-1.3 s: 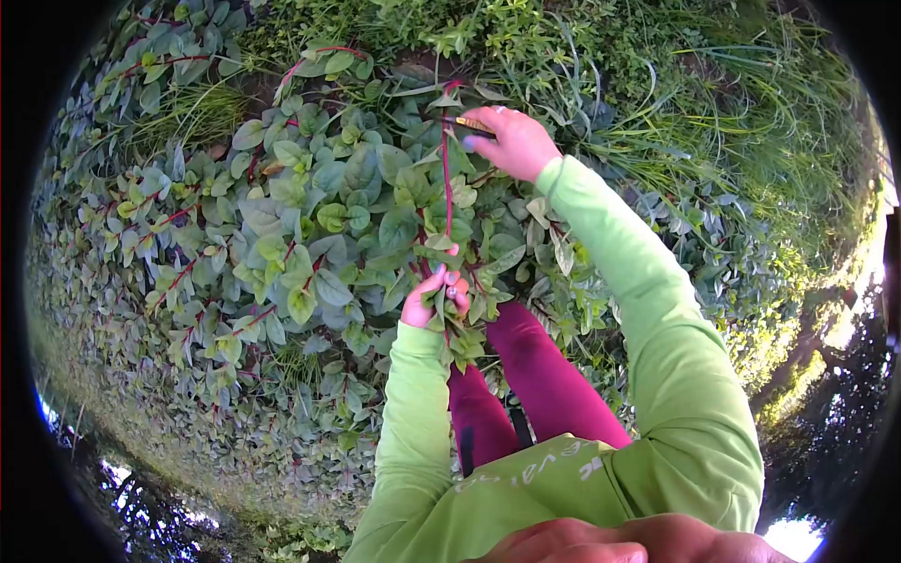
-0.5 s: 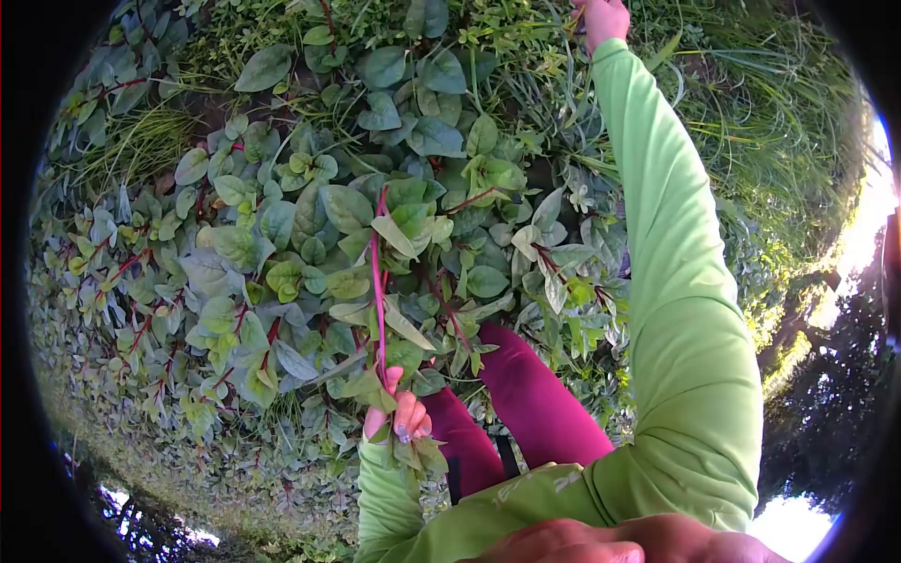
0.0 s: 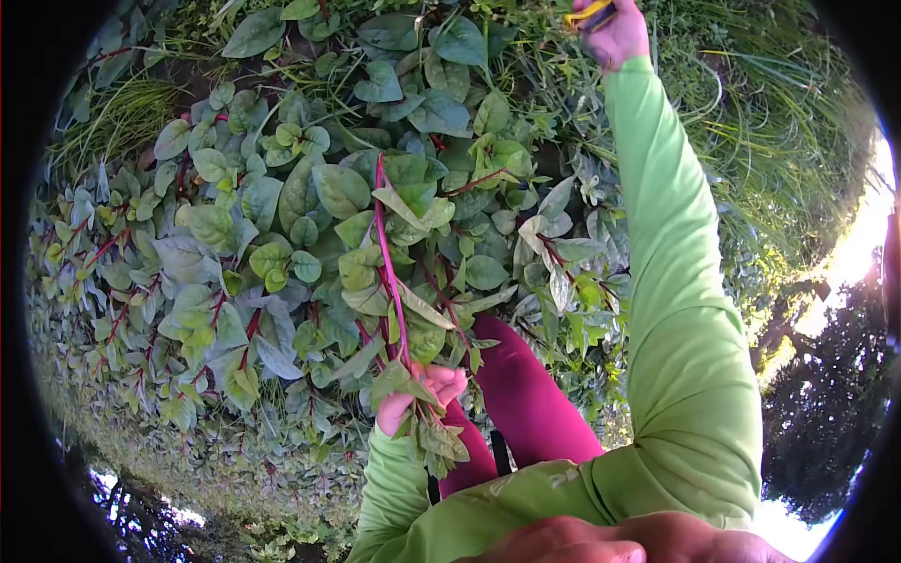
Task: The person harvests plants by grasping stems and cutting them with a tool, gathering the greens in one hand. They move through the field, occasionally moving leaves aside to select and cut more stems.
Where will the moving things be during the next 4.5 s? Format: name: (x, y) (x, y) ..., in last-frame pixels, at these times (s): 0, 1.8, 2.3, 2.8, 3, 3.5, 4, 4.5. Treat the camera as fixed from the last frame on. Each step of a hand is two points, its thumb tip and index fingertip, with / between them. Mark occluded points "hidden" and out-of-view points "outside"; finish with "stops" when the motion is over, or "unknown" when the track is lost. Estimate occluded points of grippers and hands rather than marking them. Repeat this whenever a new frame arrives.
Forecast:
yellow-handled knife: (588, 14) hidden (488, 413) (411, 265) (467, 269) (386, 337) (533, 328) (167, 425)
bunch of red-stemmed greens: (398, 331) hidden (368, 386) (356, 480) (351, 484) (361, 484) (362, 483) (307, 496)

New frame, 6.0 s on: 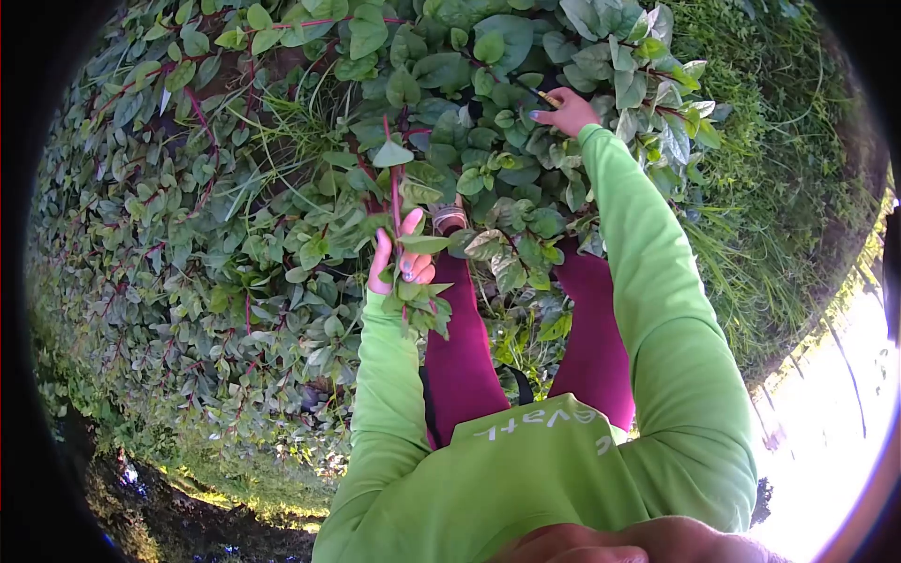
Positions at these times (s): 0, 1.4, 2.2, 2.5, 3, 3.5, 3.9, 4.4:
yellow-handled knife: (543, 96) (494, 77) (505, 175) (482, 167) (307, 264) (324, 236) (339, 214) (203, 54)
bunch of red-stemmed greens: (398, 225) (396, 164) (223, 374) (240, 316) (252, 295) stops
bunch of red-stemmed greens: hidden hidden hidden hidden hidden (364, 281) (354, 292) (327, 224)
left hand: (388, 232)/(419, 213) (402, 158)/(417, 152) (210, 425)/(211, 412) (253, 317)/(269, 308) (320, 246)/(331, 240) (372, 285)/(377, 278) (356, 297)/(359, 286) (317, 241)/(336, 226)
right hand: (532, 116)/(548, 98) (499, 88)/(500, 78) (506, 191)/(505, 173) (471, 189)/(479, 165) (328, 277)/(314, 258) (359, 236)/(354, 223) (324, 244)/(327, 238) (221, 56)/(204, 28)

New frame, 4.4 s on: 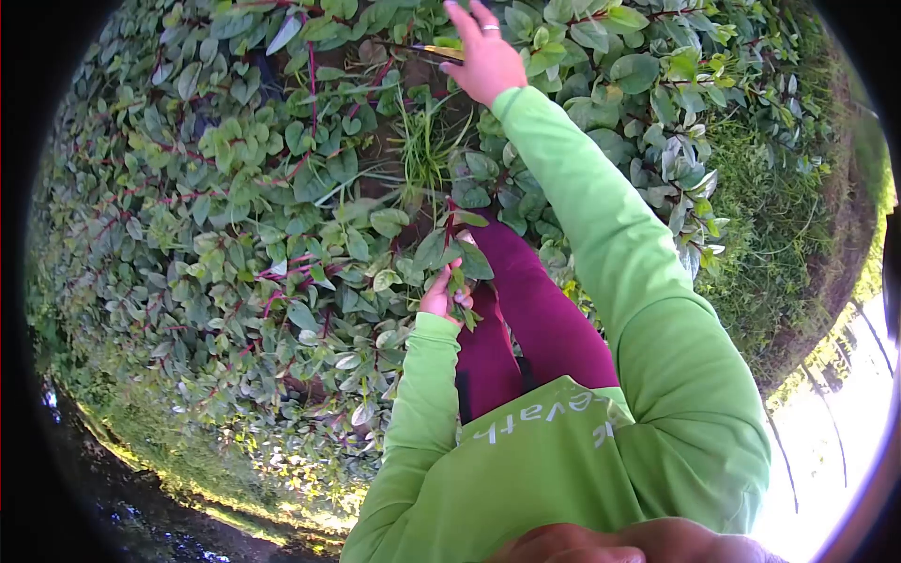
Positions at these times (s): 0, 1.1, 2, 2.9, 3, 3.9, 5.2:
yellow-handled knife: (436, 51) (568, 171) (377, 43) (368, 131) (367, 141) (454, 124) (274, 188)
bunch of red-stemmed greens: (452, 256) (482, 179) (431, 240) (425, 246) (426, 245) (432, 227) (380, 270)
left hand: (441, 268)/(457, 260) (498, 172)/(514, 174) (424, 224)/(437, 227) (416, 248)/(420, 233) (417, 251)/(421, 237) (424, 220)/(430, 216) (359, 280)/(368, 268)
right hand: (451, 67)/(454, 28) (573, 179)/(573, 170) (398, 42)/(396, 32) (356, 171)/(348, 170) (354, 171)/(343, 175) (469, 145)/(469, 139) (284, 182)/(268, 165)

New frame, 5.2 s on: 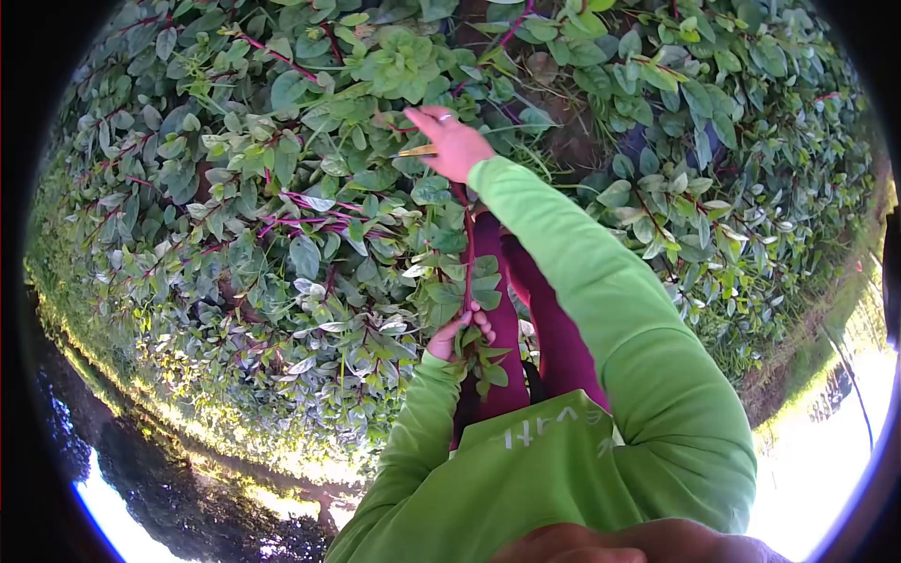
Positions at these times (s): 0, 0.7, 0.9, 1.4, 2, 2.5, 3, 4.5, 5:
yellow-handled knife: (414, 152) (493, 196) outside (618, 21) (617, 126) outside outside outside (219, 119)
bunch of red-stemmed greens: (465, 296) (505, 198) (507, 202) (477, 213) (467, 252) (278, 334) (301, 222) stops
bunch of red-stemmed greens: hidden hidden hidden hidden hidden hidden hidden (438, 205) (362, 253)
left hand: (465, 311)/(477, 303) (497, 175)/(524, 187) (503, 180)/(513, 202) (493, 188)/(499, 210) (474, 250)/(490, 241) (294, 347)/(303, 326) (462, 289)/(451, 277) (445, 216)/(466, 205) (369, 256)/(377, 260)
right hand: (430, 155)/(423, 123) (520, 202)/(506, 180) (539, 4)/outside (632, 29)/(621, 18) (617, 139)/(620, 136) (675, 22)/(680, 19) outside (547, 6)/(555, 4) (230, 144)/(231, 133)

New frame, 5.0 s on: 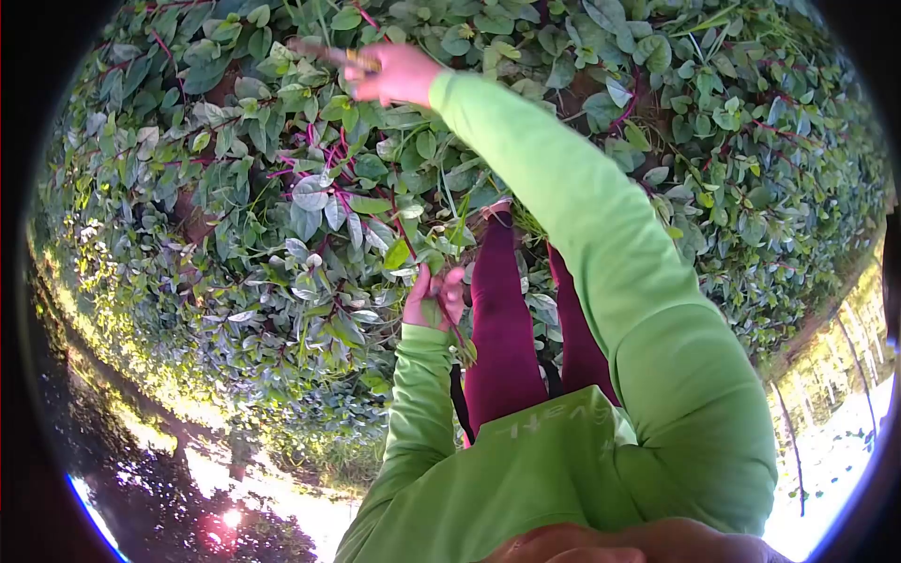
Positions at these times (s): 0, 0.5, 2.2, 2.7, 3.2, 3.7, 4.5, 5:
yellow-handled knife: (349, 58) hidden (500, 9) (480, 261) (492, 153) (669, 222) (672, 242) (663, 293)
bunch of red-stemmed greens: (420, 265) (432, 283) (435, 261) (444, 234) (424, 250) (546, 272) (683, 251) (722, 227)
left hand: (421, 269)/(436, 280) (425, 280)/(439, 283) (423, 273)/(441, 285) (450, 252)/(468, 250) (421, 273)/(435, 259) (537, 287)/(546, 305) (689, 252)/(678, 255) (721, 226)/(715, 242)
right hand: (349, 95)/(349, 80) (367, 28)/(372, 5) outside (477, 286)/(461, 264) (496, 160)/(494, 151) (668, 229)/(680, 225) (670, 248)/(669, 245) (661, 298)/(665, 291)

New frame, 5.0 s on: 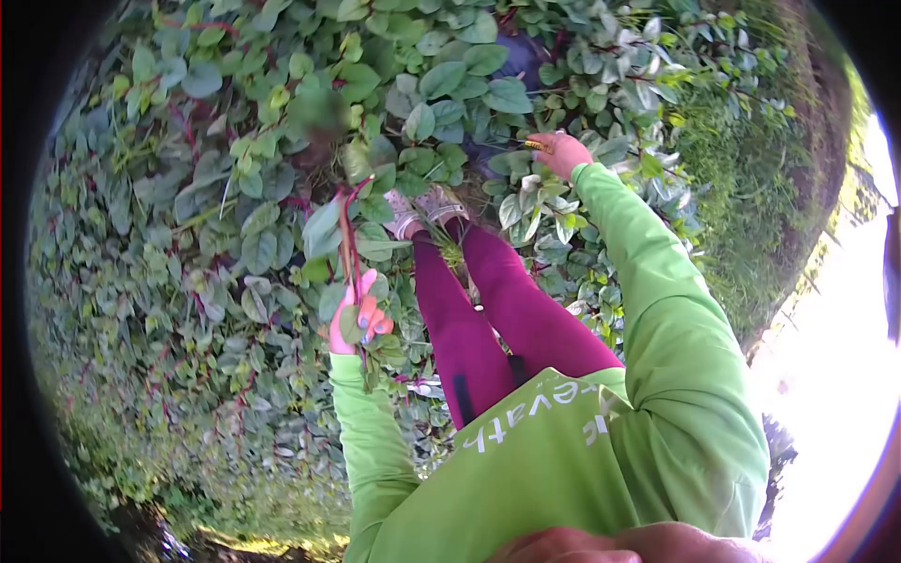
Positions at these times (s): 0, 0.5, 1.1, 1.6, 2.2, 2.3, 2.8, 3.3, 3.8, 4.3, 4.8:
yellow-handled knife: (531, 144) (542, 195) (250, 74) (135, 78) (218, 89) (223, 90) (290, 107) (235, 163) (178, 243) (211, 147) hidden
bunch of red-stemmed greens: (352, 267) (298, 278) (256, 281) (191, 253) (236, 244) (239, 245) (234, 305) (233, 287) (212, 268) (228, 306) (225, 291)
left hand: (348, 288)/(373, 272) (303, 307)/(310, 286) (267, 316)/(266, 300) (191, 280)/(197, 276) (239, 254)/(259, 241) (243, 257)/(262, 245) (241, 323)/(259, 308) (239, 301)/(243, 293) (211, 274)/(218, 253) (235, 316)/(232, 296) (231, 297)/(230, 292)
right hand: (536, 153)/(532, 132) (545, 208)/(550, 199) (245, 87)/(247, 72) (139, 83)/(137, 77) (232, 148)/(233, 133) (237, 144)/(237, 131) (298, 104)/(291, 107) (96, 149)/(101, 139) (184, 259)/(176, 247) (209, 137)/(213, 138) (140, 124)/(140, 115)

